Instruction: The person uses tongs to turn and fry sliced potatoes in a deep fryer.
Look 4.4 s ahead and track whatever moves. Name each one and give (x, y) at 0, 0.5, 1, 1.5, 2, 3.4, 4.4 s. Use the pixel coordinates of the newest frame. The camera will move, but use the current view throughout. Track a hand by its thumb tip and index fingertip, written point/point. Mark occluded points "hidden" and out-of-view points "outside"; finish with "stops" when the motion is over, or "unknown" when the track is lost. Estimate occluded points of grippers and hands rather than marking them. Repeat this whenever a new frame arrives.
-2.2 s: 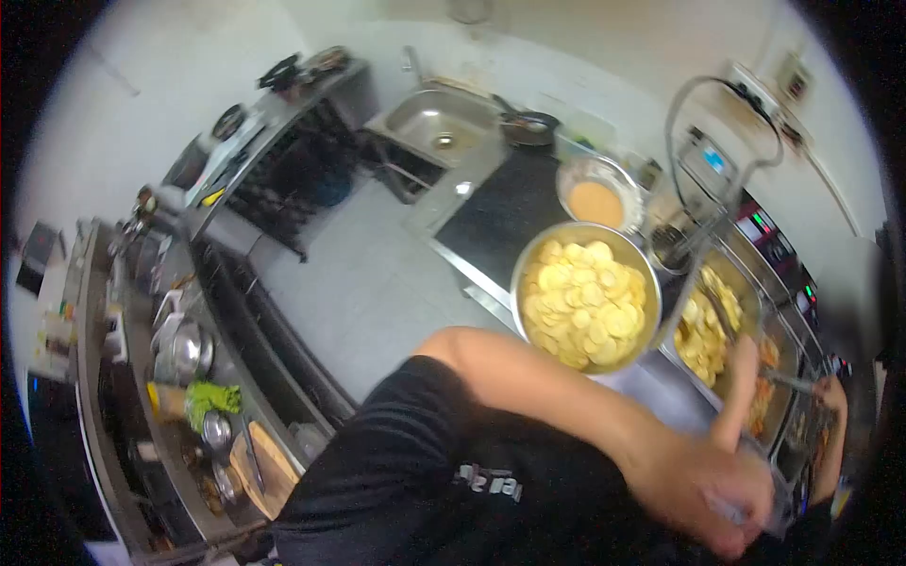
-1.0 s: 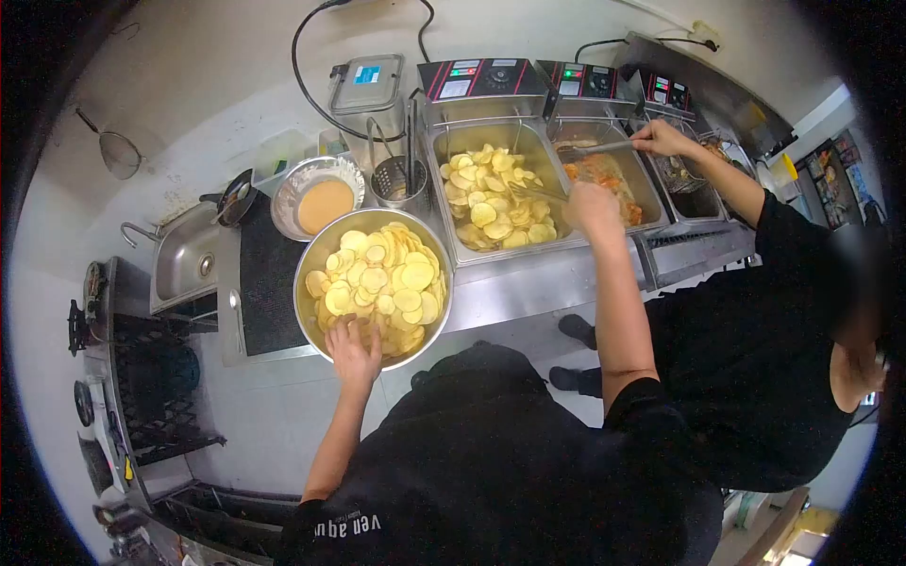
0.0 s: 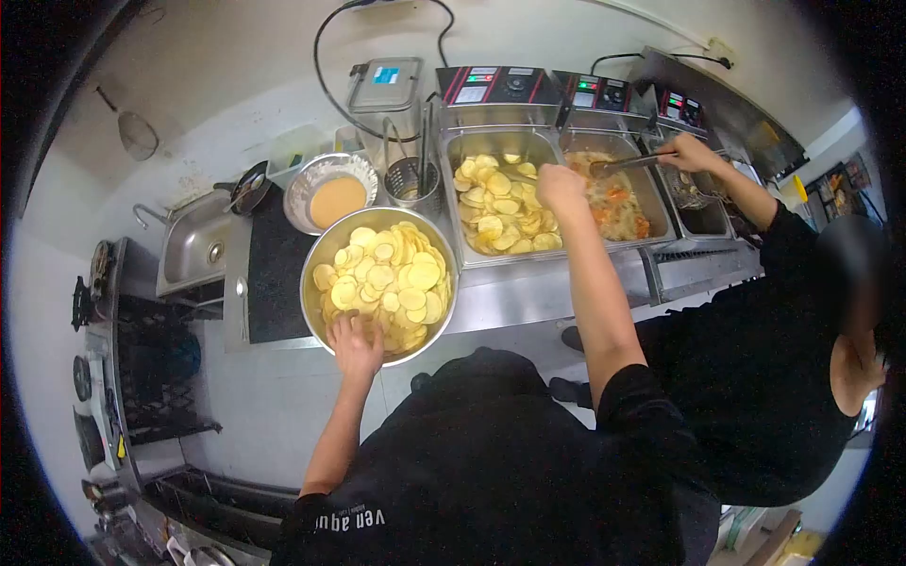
metal tongs: (515, 175) (513, 189) (522, 200) (517, 215) (557, 217) (572, 245) (549, 223)
right hand: (549, 181)/(549, 183) (540, 194)/(544, 200) (554, 226)/(569, 224) (556, 228)/(567, 225) (583, 232)/(596, 231) (606, 259)/(612, 258) (579, 248)/(582, 244)

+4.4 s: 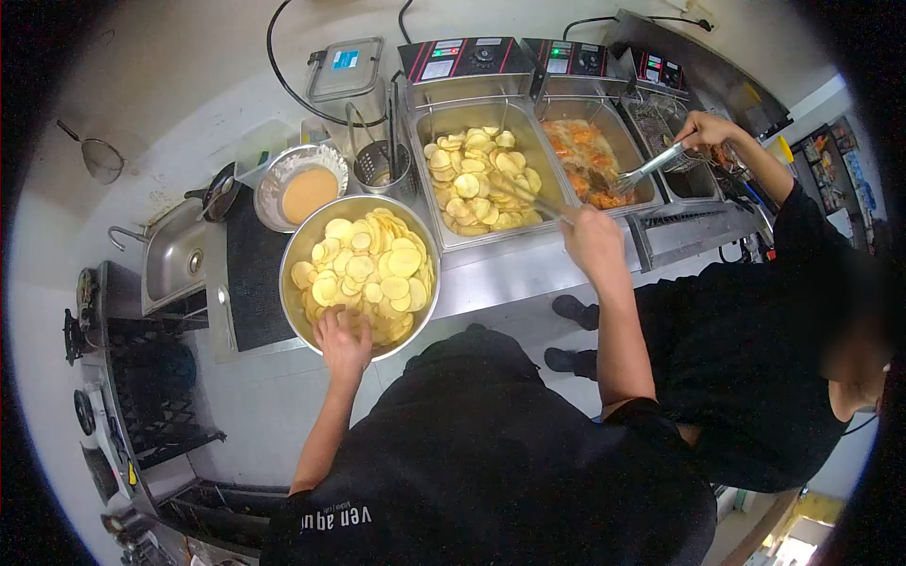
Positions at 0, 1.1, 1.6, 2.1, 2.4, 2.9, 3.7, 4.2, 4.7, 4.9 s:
metal tongs: (531, 198) (516, 198) (557, 149) (657, 123) (695, 116) (482, 198) (546, 156) (551, 199) (535, 220) (557, 185)
right hand: (564, 222)/(568, 218) (562, 226)/(560, 215) (586, 179)/(583, 165) (696, 99)/(697, 104) (706, 95)/(708, 98) (525, 210)/(527, 206) (567, 176)/(578, 180) (585, 216)/(592, 219) (577, 232)/(581, 227) (585, 202)/(586, 193)

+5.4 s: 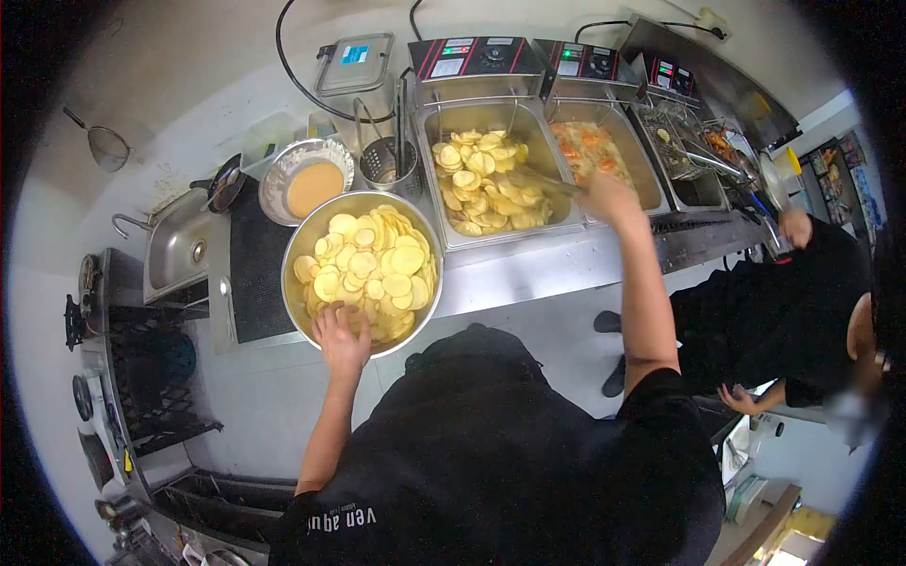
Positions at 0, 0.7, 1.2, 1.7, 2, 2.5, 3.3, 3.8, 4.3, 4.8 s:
metal tongs: (546, 183) (484, 155) (507, 191) (527, 212) (543, 189) (487, 216) (539, 203) (568, 194) (553, 195) (516, 202)
left hand: (360, 316)/(351, 310) (359, 316)/(350, 309) (442, 307)/(427, 282) (439, 284)/(432, 269) (439, 285)/(433, 270) (444, 286)/(434, 269) (445, 285)/(434, 265) (443, 274)/(432, 258) (443, 279)/(436, 267) (444, 283)/(436, 269)
right hand: (577, 196)/(590, 194) (524, 166)/(532, 166) (545, 211)/(551, 203) (572, 231)/(569, 219) (589, 206)/(594, 197) (527, 238)/(538, 240) (579, 233)/(572, 241) (607, 221)/(601, 232) (590, 215)/(588, 199) (559, 208)/(555, 203)

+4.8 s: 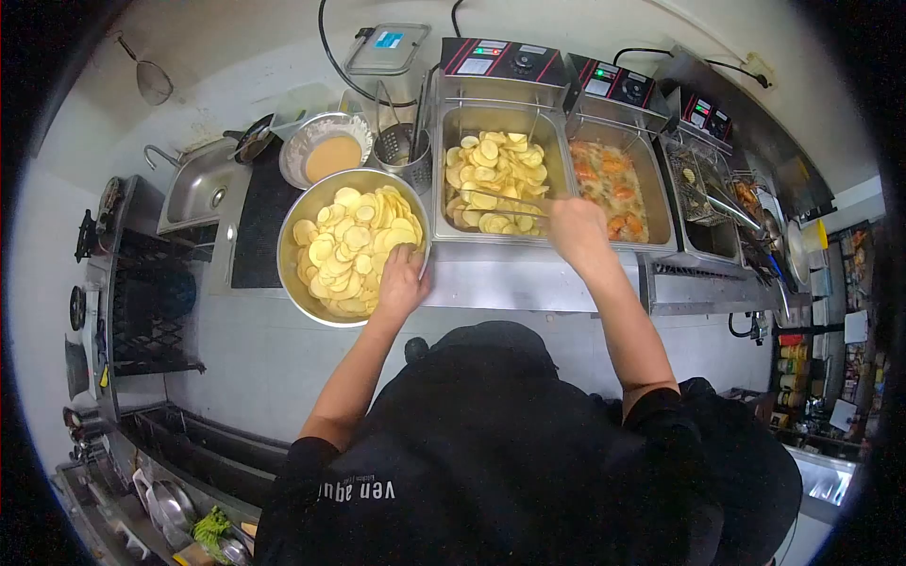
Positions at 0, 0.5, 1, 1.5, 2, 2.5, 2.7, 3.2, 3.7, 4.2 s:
metal tongs: (505, 204) (520, 189) (511, 222) (507, 205) (551, 214) (559, 210) (547, 220) (542, 211) (537, 210) (568, 192)
right hand: (548, 217)/(546, 212) (570, 189)/(572, 192) (548, 247)/(549, 245) (565, 238)/(559, 226) (597, 252)/(592, 244) (596, 245)/(594, 239) (588, 247)/(585, 249) (581, 232)/(583, 250) (576, 234)/(575, 240) (611, 230)/(608, 225)

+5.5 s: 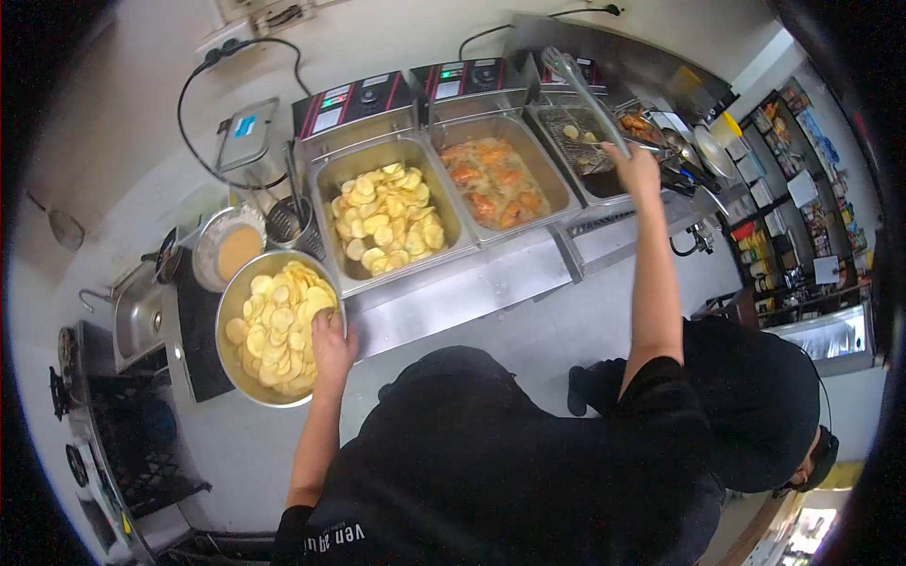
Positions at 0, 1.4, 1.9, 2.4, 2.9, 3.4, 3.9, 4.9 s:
metal tongs: (587, 99) (632, 95) (716, 149) (679, 135) (683, 149) (449, 214) (415, 247) (437, 208)
shiny metal tongs: (640, 143) (630, 127) (694, 189) (694, 189) hidden hidden hidden hidden
right hand: (605, 144)/(623, 151) (660, 133)/(663, 121) (727, 196)/(734, 187) (708, 169)/(711, 157) (694, 157)/(708, 154) (497, 225)/(504, 215) (454, 255)/(463, 253) (468, 223)/(473, 219)

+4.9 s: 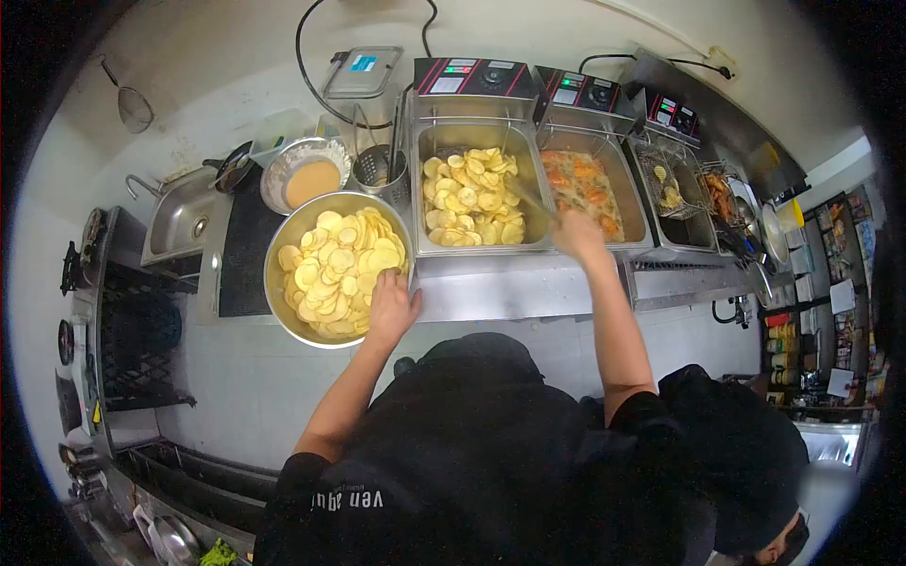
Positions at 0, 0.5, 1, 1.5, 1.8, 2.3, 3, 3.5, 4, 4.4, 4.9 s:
metal tongs: (532, 202) (525, 195) (507, 181) (582, 179) (705, 192) (624, 173) (506, 178) (468, 181) (504, 174) (513, 176) (514, 190)
right hand: (557, 226)/(561, 223) (560, 230)/(560, 221) (539, 208)/(540, 203) (608, 207)/(605, 198) (710, 217)/(716, 213) (628, 198)/(634, 185) (542, 209)/(545, 209) (503, 205)/(504, 203) (547, 202)/(542, 188) (554, 210)/(553, 196) (551, 220)/(552, 202)

